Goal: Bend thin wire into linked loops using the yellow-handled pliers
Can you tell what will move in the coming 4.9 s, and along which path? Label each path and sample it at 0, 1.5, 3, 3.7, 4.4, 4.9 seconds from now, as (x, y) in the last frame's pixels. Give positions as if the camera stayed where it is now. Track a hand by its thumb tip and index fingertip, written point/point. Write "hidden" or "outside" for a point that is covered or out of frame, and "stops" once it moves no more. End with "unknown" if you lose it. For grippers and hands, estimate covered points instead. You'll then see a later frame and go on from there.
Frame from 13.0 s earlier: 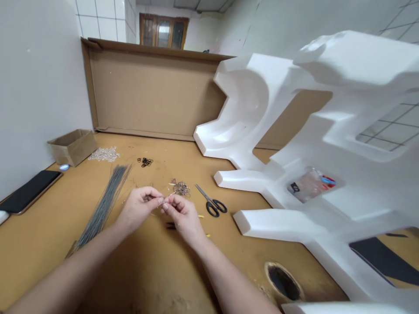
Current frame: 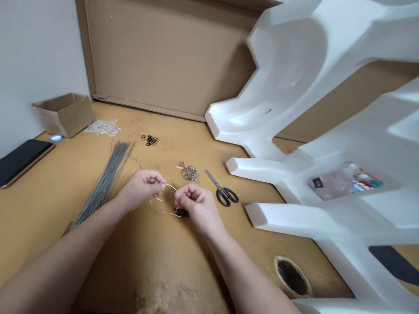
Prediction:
left hand: (166, 186)/(165, 187) (168, 190)/(167, 194) (165, 195)/(167, 199) (160, 182)/(159, 186) (158, 181)/(158, 186) (157, 184)/(159, 189)
right hand: (174, 193)/(178, 198) (180, 190)/(183, 202) (177, 194)/(178, 201) (173, 202)/(180, 208) (173, 194)/(176, 200) (168, 199)/(174, 206)

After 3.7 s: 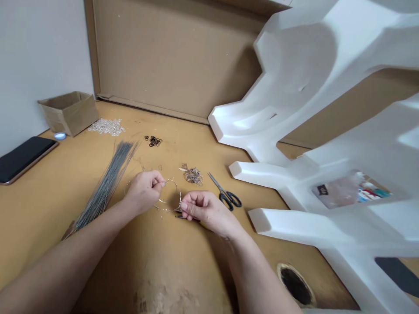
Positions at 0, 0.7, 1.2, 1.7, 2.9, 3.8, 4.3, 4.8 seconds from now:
thin wire linked loops: (170, 194) (168, 194) (167, 196) (168, 187) (175, 184) stops
left hand: (163, 184)/(162, 188) (161, 183)/(161, 187) (160, 185)/(162, 191) (156, 162)/(153, 170) (175, 182)/(172, 184) (174, 182)/(170, 182) stops
right hand: (177, 205)/(183, 211) (177, 197)/(180, 203) (172, 202)/(178, 209) (182, 189)/(184, 193) (184, 188)/(186, 192) (183, 188)/(184, 192) stops

